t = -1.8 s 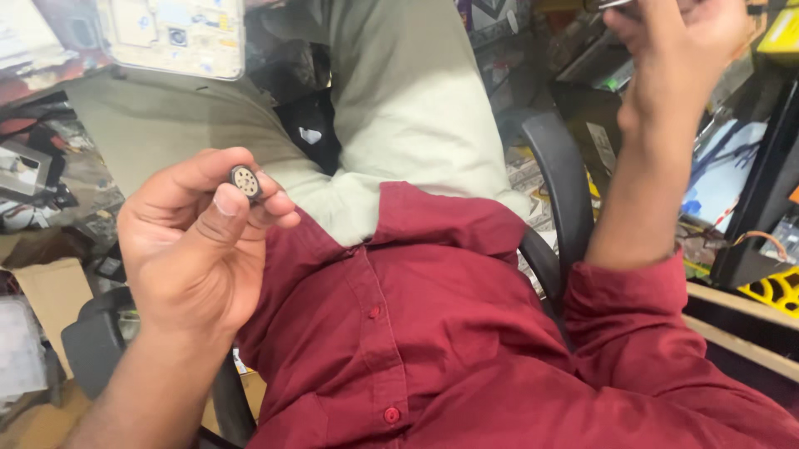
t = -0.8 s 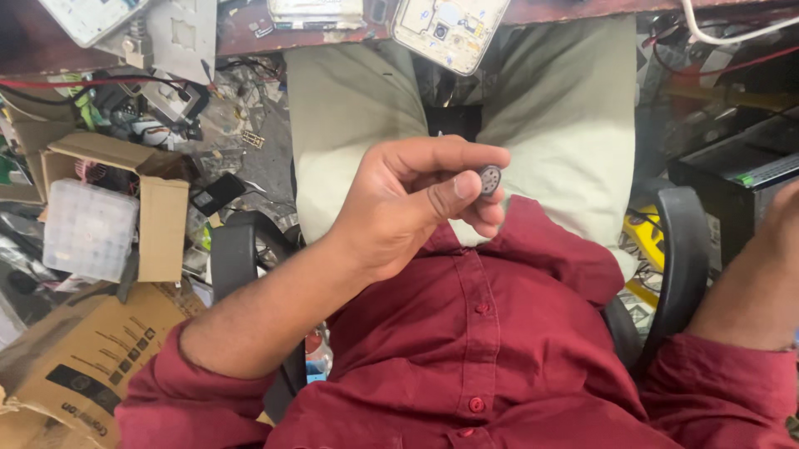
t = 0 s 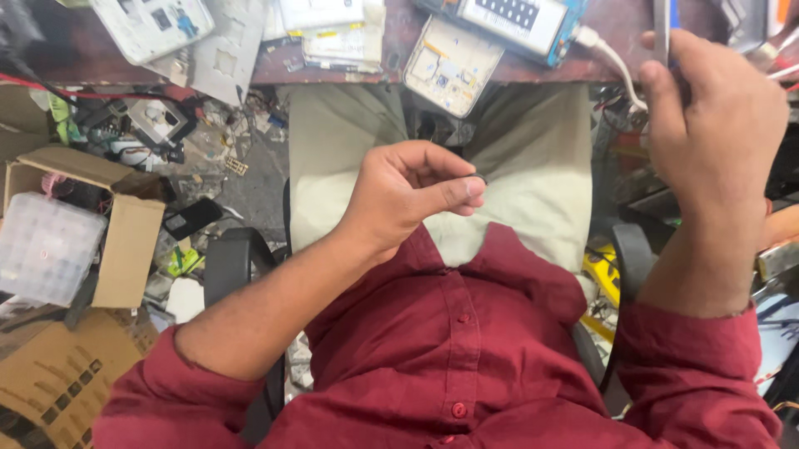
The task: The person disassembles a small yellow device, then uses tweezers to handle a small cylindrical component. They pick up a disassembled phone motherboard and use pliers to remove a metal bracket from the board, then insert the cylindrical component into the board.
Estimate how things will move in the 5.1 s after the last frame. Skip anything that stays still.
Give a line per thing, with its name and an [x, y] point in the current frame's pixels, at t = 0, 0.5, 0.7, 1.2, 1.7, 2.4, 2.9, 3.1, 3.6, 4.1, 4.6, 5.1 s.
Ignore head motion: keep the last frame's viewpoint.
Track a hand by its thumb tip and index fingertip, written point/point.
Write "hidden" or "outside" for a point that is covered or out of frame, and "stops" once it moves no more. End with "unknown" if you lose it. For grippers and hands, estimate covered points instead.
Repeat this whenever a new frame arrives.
small round black speaker: [479, 182] [455, 166] [444, 148] [452, 134] outside outside outside outside outside outside outside outside
metal tweezers: [662, 27] outside stops
left hand: [470, 184]/[468, 175] [445, 172]/[439, 171] [431, 154]/[434, 152] [423, 145]/[431, 143] [441, 243]/[421, 220] [431, 221]/[408, 195] [429, 221]/[405, 196] [432, 219]/[407, 191] [428, 220]/[404, 195] outside outside outside
right hand: [661, 90]/[668, 66] [580, 67]/[590, 36] [449, 165]/[454, 138] [458, 136]/[463, 116] outside outside outside outside outside outside outside outside

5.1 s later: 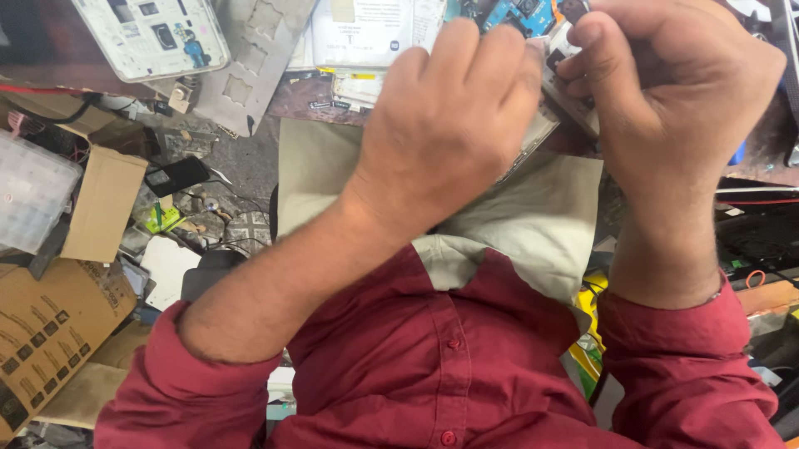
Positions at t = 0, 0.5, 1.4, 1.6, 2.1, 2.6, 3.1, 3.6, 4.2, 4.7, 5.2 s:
small round black speaker: [574, 9] hidden hidden [515, 42] [519, 41] [524, 37] [524, 42] [521, 45] [519, 23] stops
opened phone with blue motherboard: [539, 25] [539, 25] [539, 25] [539, 25] [568, 22] [584, 26] [562, 21] [544, 25] [545, 12] [554, 19] [555, 11]
left hand: [508, 73]/[510, 54] [510, 118]/[506, 60] [482, 52]/[489, 23] [485, 43]/[485, 34] [506, 38]/[503, 25] [511, 44]/[515, 23] [501, 44]/[500, 35] [495, 37]/[494, 37] [476, 55]/[483, 42] [493, 70]/[496, 35] [479, 62]/[489, 30]
right hand: [605, 34]/[590, 34] [549, 67]/[541, 41] [550, 81]/[550, 44] [556, 77]/[553, 39] [551, 64]/[560, 42] [556, 61]/[564, 43] [569, 61]/[566, 39] [581, 68]/[572, 50] [571, 68]/[564, 35] [548, 64]/[558, 40] [553, 71]/[557, 40]

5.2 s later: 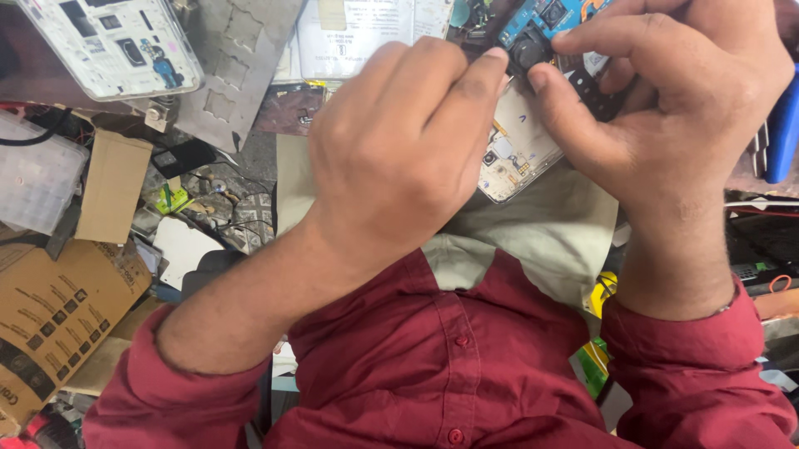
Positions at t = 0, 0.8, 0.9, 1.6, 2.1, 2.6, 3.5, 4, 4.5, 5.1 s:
small round black speaker: [529, 51] hidden hidden hidden [534, 435] outside [531, 445] [528, 420] [525, 413] [532, 412]
opened phone with blue motherboard: [572, 57] [610, 89] [621, 92] [562, 327] [575, 429] outside [571, 438] [582, 421] stops
white charging cable: [759, 205] [759, 205] [759, 205] [739, 281] [774, 291] [773, 296] [767, 291] [768, 282] [763, 288] [762, 289]
left hand: [483, 93]/[496, 58] [542, 66]/[515, 59] [546, 74]/[522, 62] [487, 316]/[484, 277] outside/[528, 410] outside outside outside/[530, 416] [521, 445]/[523, 409] outside/[538, 417]
right hand: [570, 90]/[577, 57] [585, 140]/[671, 49] [583, 149]/[690, 45] [518, 353]/[609, 276] [538, 431]/[638, 358] outside/[618, 359] [537, 432]/[636, 369] [536, 406]/[649, 362] [535, 414]/[645, 361] [541, 408]/[649, 352]

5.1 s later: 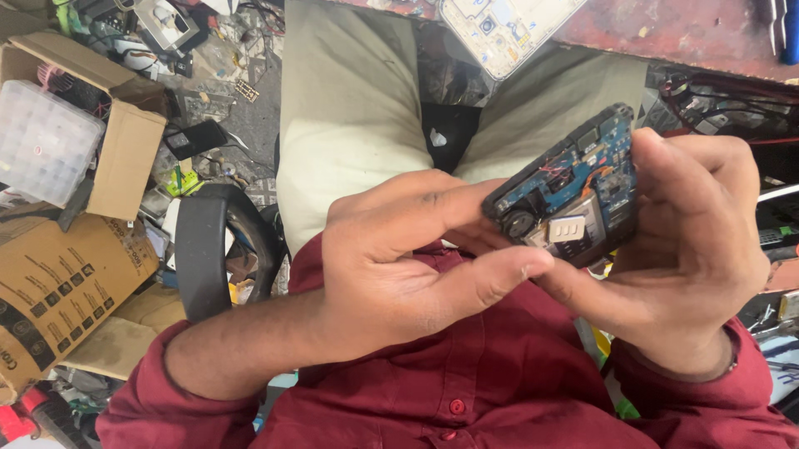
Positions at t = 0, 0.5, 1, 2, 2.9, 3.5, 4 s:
small round black speaker: [518, 223] [509, 209] [471, 193] outside stops
opened phone with blue motherboard: [572, 193] [575, 189] [567, 172] [641, 145] [578, 196] [560, 187] [565, 174]
blue-handled cutting pliers: [790, 30] [790, 30] [790, 30] [790, 30] outside outside hidden
white charging cable: [779, 191] [793, 196] [778, 199] outside [699, 276] [724, 256] [718, 244]
left hand: [529, 258]/[520, 184] [505, 230]/[509, 169] [472, 216]/[470, 187] [592, 167]/[643, 51] [586, 216]/[633, 110] [587, 214]/[603, 113] [592, 212]/[596, 97]
right hand: [532, 250]/[645, 133] [533, 246]/[656, 141] [536, 220]/[652, 133] [578, 204]/[703, 61] [776, 53]/outside outside unknown

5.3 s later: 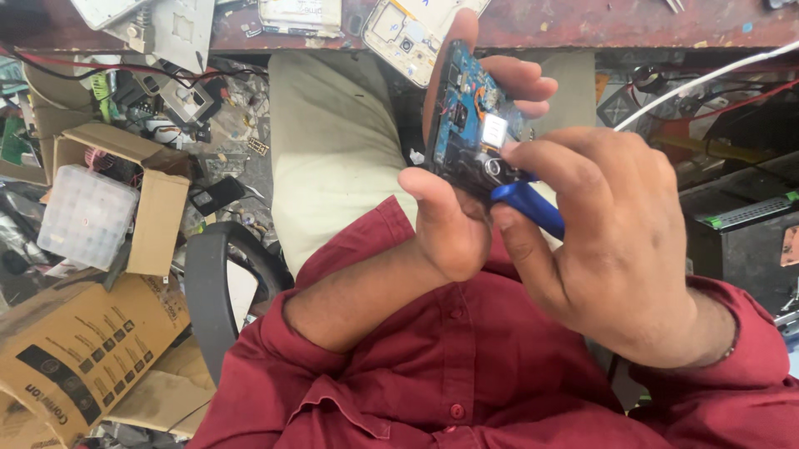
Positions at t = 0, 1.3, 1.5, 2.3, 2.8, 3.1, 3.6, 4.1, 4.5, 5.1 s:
opened phone with blue motherboard: [474, 125] [459, 121] [454, 125] [457, 127] [457, 130] [453, 134] [457, 133] [450, 139] [448, 152] [443, 152]
blue-handled cutting pliers: [518, 190] [479, 176] [475, 182] [482, 179] [480, 182] [478, 185] [481, 184] [473, 185] stops
white charging cable: [699, 79] [638, 93] [626, 88] [630, 81] [624, 86] [619, 89] [625, 99] [625, 90] [620, 82] [610, 85]
left hand: [404, 182]/[458, 50] [392, 213]/[466, 49] [389, 226]/[461, 49] [390, 230]/[458, 49] [400, 230]/[452, 48] [398, 234]/[457, 45] [394, 242]/[471, 50] [426, 231]/[442, 59] [453, 226]/[422, 57] [438, 234]/[418, 42]
right hand: [503, 210]/[520, 149] [464, 197]/[499, 145] [459, 202]/[494, 151] [460, 206]/[504, 148] [467, 213]/[497, 155] [459, 212]/[493, 157] [463, 214]/[494, 158] [459, 217]/[487, 156] [460, 229]/[490, 166] [460, 232]/[483, 169]

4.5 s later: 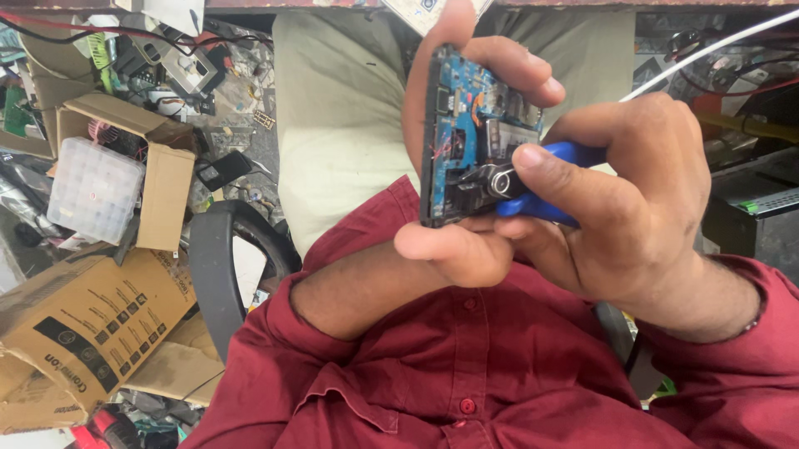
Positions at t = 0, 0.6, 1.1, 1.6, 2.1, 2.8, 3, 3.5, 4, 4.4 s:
opened phone with blue motherboard: [478, 135] [473, 135] [474, 143] [450, 178] [475, 173] [461, 174] [458, 176] [473, 189] [459, 199] [465, 201]
blue-handled cutting pliers: [521, 187] [515, 188] [516, 198] [509, 226] [516, 221] [511, 228] [509, 229] [515, 233] [507, 246] [504, 244]
white charging cable: [705, 51] [692, 55] [658, 84] [587, 58] [646, 56] [599, 58] [595, 57] [632, 64] [583, 56] [611, 60]
left hand: [484, 225]/[450, 20] [466, 232]/[446, 1] [485, 233]/[454, 30] [460, 215]/[408, 72] [492, 241]/[465, 61] [476, 281]/[436, 67] [496, 236]/[423, 72] [491, 294]/[448, 74] [481, 286]/[436, 96] [495, 287]/[445, 91]
right hand: [486, 223]/[530, 153] [486, 225]/[520, 156] [497, 215]/[511, 159] [483, 248]/[508, 189] [494, 249]/[516, 188] [489, 245]/[508, 192] [486, 250]/[507, 195] [486, 266]/[517, 205] [487, 264]/[508, 213] [481, 273]/[506, 213]

